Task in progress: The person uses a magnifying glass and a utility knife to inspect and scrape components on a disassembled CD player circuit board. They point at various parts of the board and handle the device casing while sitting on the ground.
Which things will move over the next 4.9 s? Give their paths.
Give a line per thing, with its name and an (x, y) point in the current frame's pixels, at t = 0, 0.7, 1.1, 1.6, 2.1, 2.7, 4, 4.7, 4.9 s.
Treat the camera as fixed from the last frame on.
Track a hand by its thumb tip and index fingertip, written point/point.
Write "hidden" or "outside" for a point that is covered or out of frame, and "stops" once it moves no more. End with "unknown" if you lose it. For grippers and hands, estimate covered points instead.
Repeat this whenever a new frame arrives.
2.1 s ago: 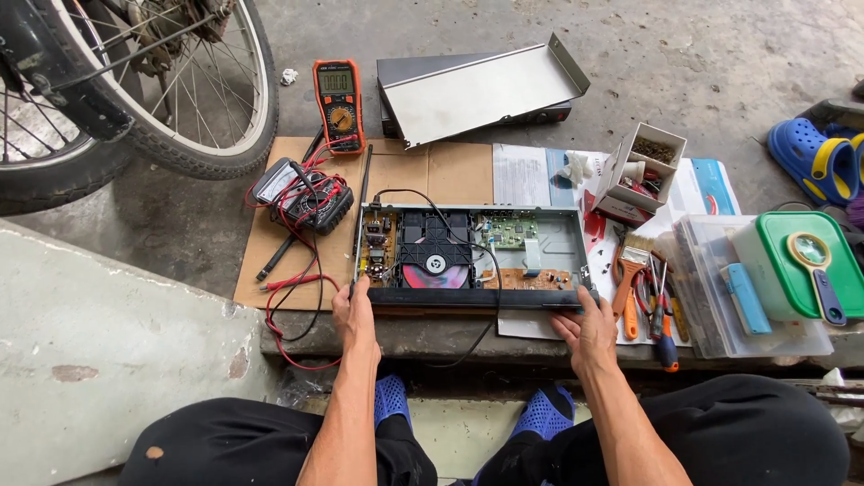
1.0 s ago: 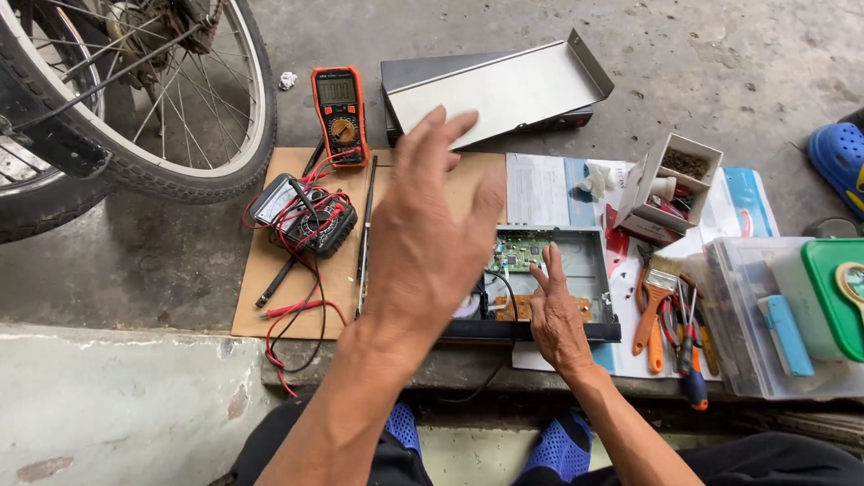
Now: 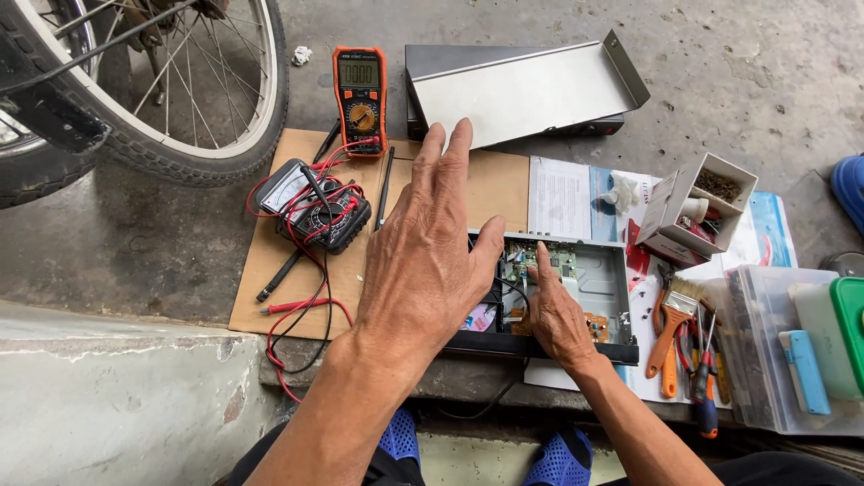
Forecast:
left hand: (496, 224)/(463, 124) (491, 225)/(454, 126) (492, 226)/(455, 128) (491, 226)/(453, 126) (486, 224)/(446, 130) (475, 222)/(433, 132) (475, 221)/(429, 132) (464, 216)/(413, 128) (445, 212)/(391, 129)
right hand: (538, 298)/(541, 246) (538, 295)/(539, 245) (538, 295)/(539, 245) (537, 295)/(538, 245) (536, 294)/(538, 245) (535, 294)/(535, 246) (523, 293)/(533, 257) stops

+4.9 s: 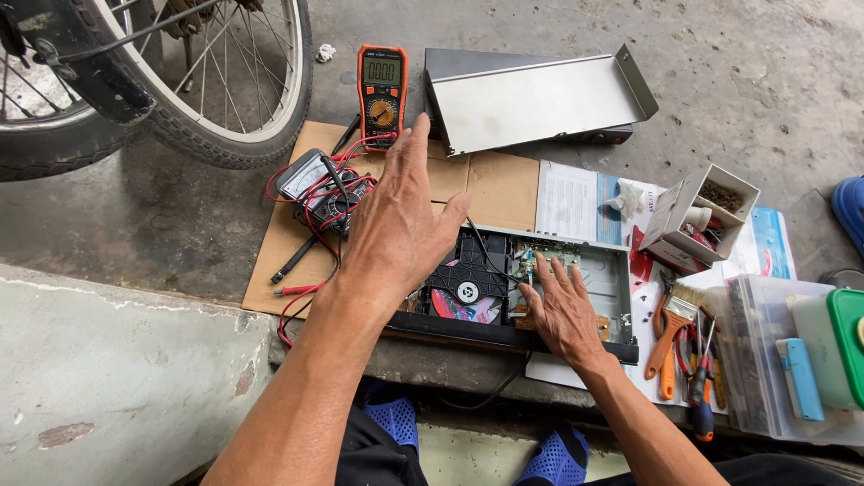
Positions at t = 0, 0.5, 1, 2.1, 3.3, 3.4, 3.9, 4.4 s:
left hand: (464, 198)/(419, 117) (456, 199)/(409, 121) (454, 198)/(408, 121) (454, 198)/(407, 120) (512, 238)/(520, 203) (527, 258)/(531, 221) (562, 307)/(558, 257) (564, 312)/(560, 260)
right hand: (523, 290)/(537, 254) (522, 290)/(537, 255) (522, 290)/(536, 255) (521, 288)/(535, 254) (690, 230)/(709, 180) (758, 232)/(773, 185) (662, 371)/(669, 338) (586, 396)/(601, 355)

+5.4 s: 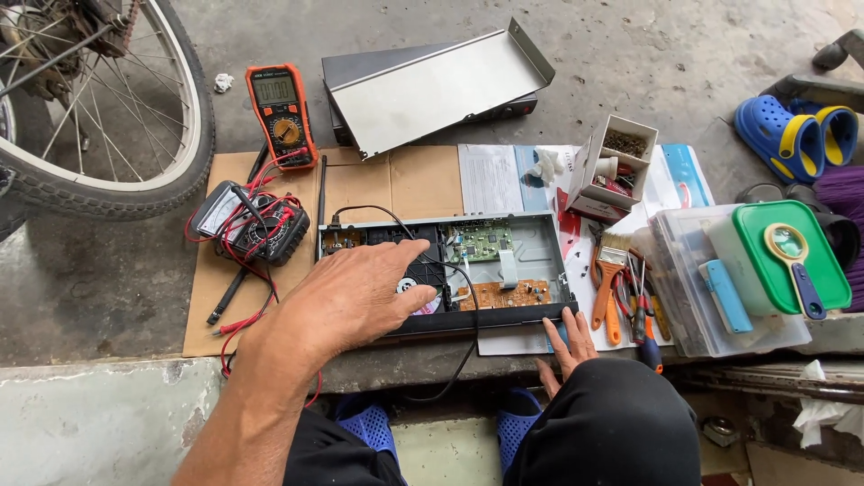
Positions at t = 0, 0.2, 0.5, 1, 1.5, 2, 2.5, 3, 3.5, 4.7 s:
left hand: (426, 292)/(423, 246) (428, 296)/(425, 249) (417, 297)/(414, 254) (395, 282)/(391, 232) (396, 279)/(388, 225) (382, 271)/(371, 221) (379, 268)/(366, 218) stops
right hand: (540, 362)/(547, 320) (544, 351)/(553, 313) (514, 282)/(513, 233) (482, 268)/(473, 220) (480, 272)/(463, 223) (480, 272)/(464, 225) (480, 274)/(464, 225) (482, 274)/(466, 226) (481, 272)/(462, 225) (483, 269)/(468, 219)

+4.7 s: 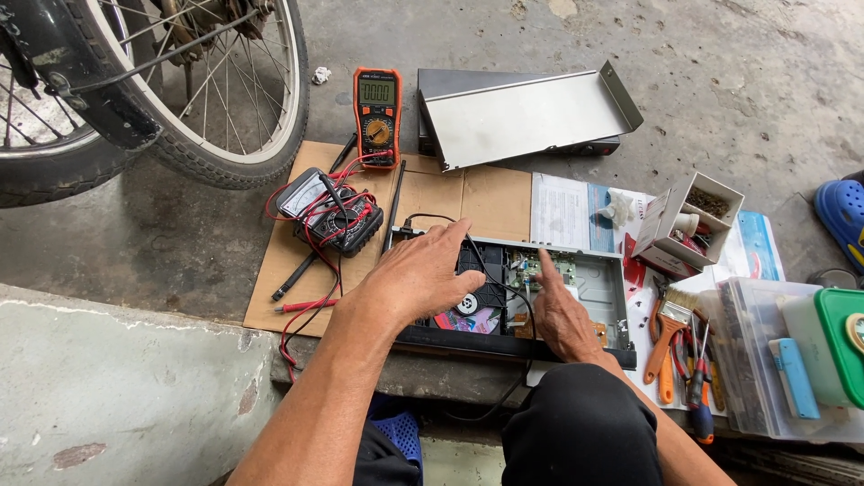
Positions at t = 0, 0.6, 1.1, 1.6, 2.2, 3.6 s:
right hand: (547, 299)/(543, 248) (567, 290)/(572, 243) (564, 288)/(566, 242) stops

